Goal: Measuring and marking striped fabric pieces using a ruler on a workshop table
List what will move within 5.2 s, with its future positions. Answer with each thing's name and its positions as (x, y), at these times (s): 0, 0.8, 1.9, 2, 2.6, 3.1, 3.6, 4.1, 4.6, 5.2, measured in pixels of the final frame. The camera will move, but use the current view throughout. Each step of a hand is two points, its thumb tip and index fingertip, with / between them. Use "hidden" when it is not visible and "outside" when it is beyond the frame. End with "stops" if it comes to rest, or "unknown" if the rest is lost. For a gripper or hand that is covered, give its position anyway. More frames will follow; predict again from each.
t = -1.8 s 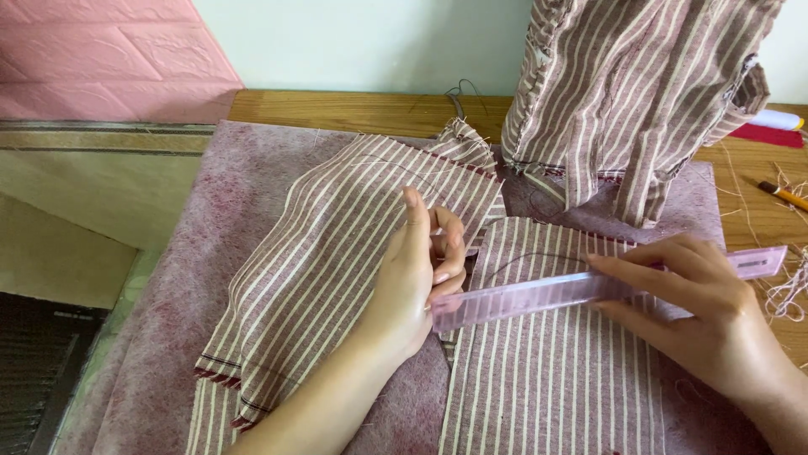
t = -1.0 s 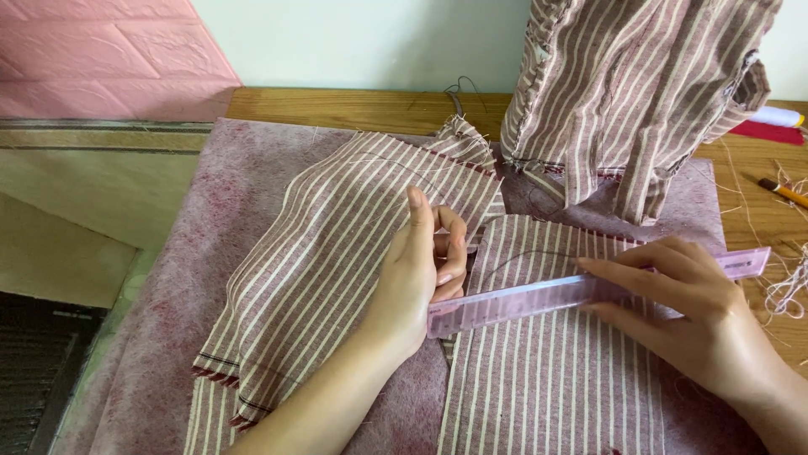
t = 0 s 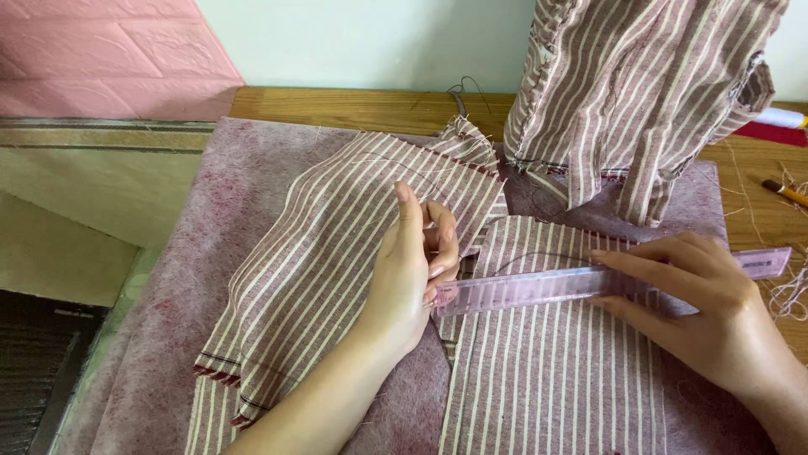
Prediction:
translucent pink plastic ruler: (614, 281) (630, 295) stops
left hand: (408, 194)/(449, 243) (423, 197)/(465, 253) (437, 206)/(469, 260) stops
right hand: (601, 307)/(600, 255) (616, 312)/(608, 262) (610, 295)/(630, 281) (609, 294)/(628, 282) (602, 303)/(625, 280) (605, 296)/(627, 281) (598, 304)/(620, 283) (605, 295)/(625, 277) (597, 306)/(623, 282) (600, 305)/(622, 280)

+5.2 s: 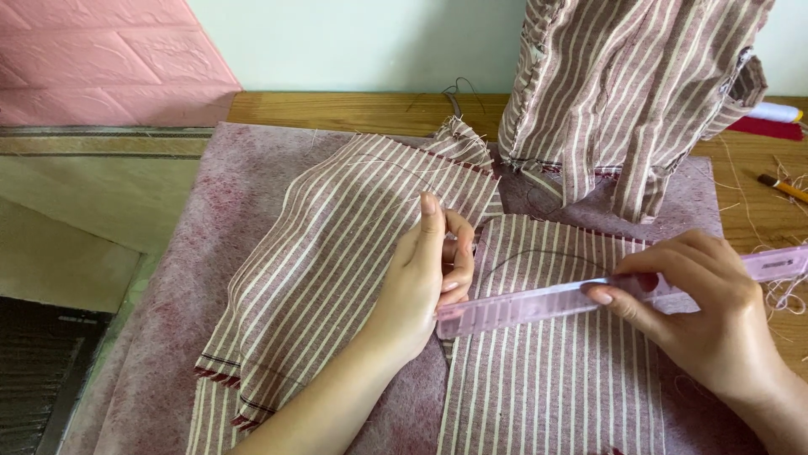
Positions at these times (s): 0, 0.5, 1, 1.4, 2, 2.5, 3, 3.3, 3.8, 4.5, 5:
left hand: (432, 204)/(468, 256) (434, 201)/(468, 255) (420, 202)/(455, 246) (427, 200)/(457, 247) (435, 206)/(462, 256) (432, 203)/(462, 252) (426, 202)/(460, 252) (423, 201)/(458, 251) (420, 201)/(454, 248) stops
right hand: (596, 301)/(617, 276) (592, 304)/(615, 275) (611, 291)/(628, 272) (594, 311)/(615, 274) stops

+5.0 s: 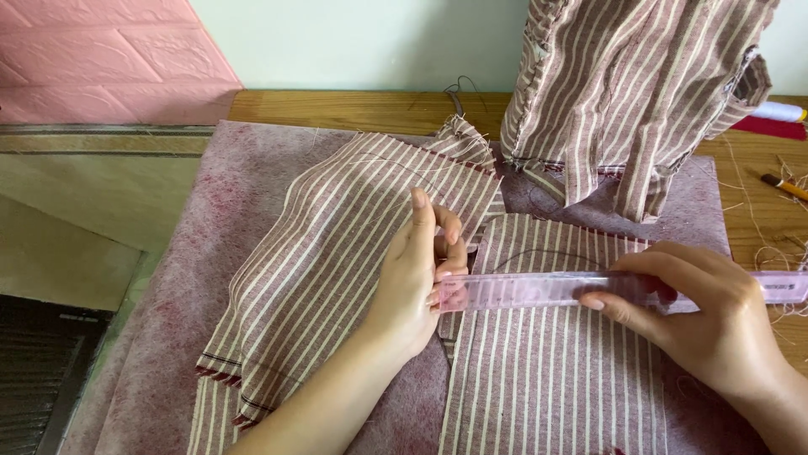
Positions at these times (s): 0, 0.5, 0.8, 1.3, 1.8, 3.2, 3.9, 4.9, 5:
left hand: (420, 198)/(452, 245) (422, 201)/(453, 246) (425, 203)/(457, 252) (417, 198)/(448, 243) (415, 199)/(448, 244) (424, 200)/(456, 249) (429, 203)/(460, 250) (444, 209)/(468, 260) (444, 209)/(467, 261)
right hand: (591, 311)/(613, 275) (588, 316)/(610, 280) (582, 317)/(606, 287) (587, 313)/(612, 279) (590, 311)/(610, 277) (589, 317)/(611, 282) (584, 327)/(602, 291) stops

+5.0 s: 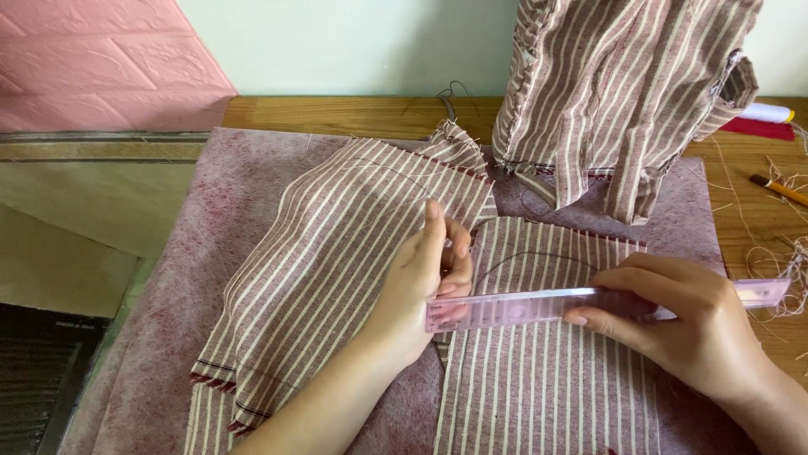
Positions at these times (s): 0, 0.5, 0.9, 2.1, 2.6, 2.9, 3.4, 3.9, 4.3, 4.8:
translucent pink plastic ruler: (609, 303) (607, 304) (627, 263) (613, 259) (610, 260) (611, 260) (611, 259) (619, 252) (627, 241) (587, 273)
left hand: (436, 211)/(460, 263) (432, 207)/(460, 257) (434, 210)/(439, 244) (459, 304)/(472, 246) (472, 302)/(483, 240) (465, 304)/(479, 245) (480, 306)/(484, 246) (474, 313)/(498, 229) (479, 321)/(455, 283) (490, 337)/(463, 299)
right hand: (578, 326)/(595, 293) (576, 327)/(591, 294) (626, 280)/(634, 250) (604, 284)/(628, 232) (599, 285)/(618, 232) (599, 284)/(616, 231) (601, 283)/(619, 235) (610, 275)/(631, 227) (608, 265)/(624, 204) (568, 307)/(578, 241)

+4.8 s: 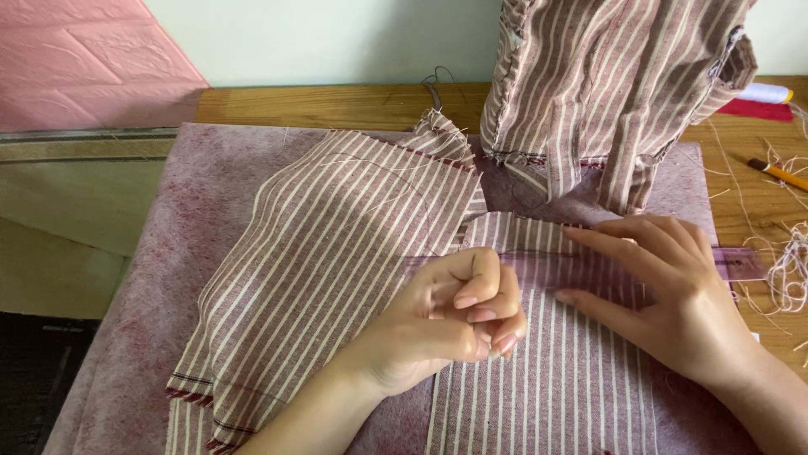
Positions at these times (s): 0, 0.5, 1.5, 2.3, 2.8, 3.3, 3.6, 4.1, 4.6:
translucent pink plastic ruler: (585, 269) (583, 271) (585, 270) (584, 271) (585, 271) (585, 268) (594, 251) (583, 293) (579, 304)
left hand: (483, 347)/(453, 307) (483, 355)/(453, 312) (486, 411)/(466, 334) (476, 408)/(458, 326) (470, 408)/(459, 330) (422, 304)/(444, 299) (359, 204)/(386, 254) (337, 192)/(370, 252) (360, 195)/(396, 261)
right hand: (565, 305)/(575, 235) (563, 305)/(562, 252) (566, 304)/(563, 256) (564, 304)/(562, 257) (566, 305)/(560, 257) (567, 298)/(561, 247) (578, 285)/(579, 229) (593, 324)/(603, 267) (580, 334)/(575, 276)

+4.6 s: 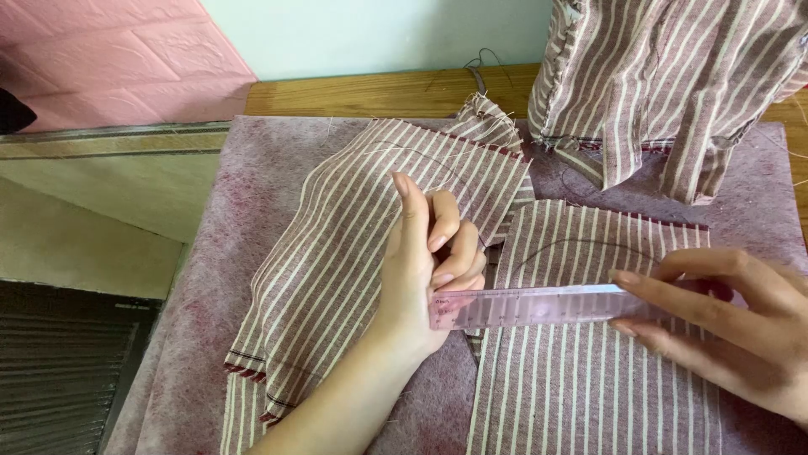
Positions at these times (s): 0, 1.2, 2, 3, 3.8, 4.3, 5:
translucent pink plastic ruler: (631, 301) (646, 275) (637, 282) (648, 277) (651, 257) (663, 230) (662, 225)
left hand: (400, 185)/(435, 252) (406, 186)/(436, 247) (421, 189)/(445, 251) (406, 185)/(440, 243) (432, 190)/(437, 188) (471, 210)/(427, 185) (473, 209)/(434, 194)
right hand: (632, 333)/(628, 271) (650, 316)/(655, 249) (646, 320)/(647, 254) (645, 312)/(661, 252) (650, 294)/(667, 231) (658, 252)/(685, 208) (682, 244)/(696, 209)

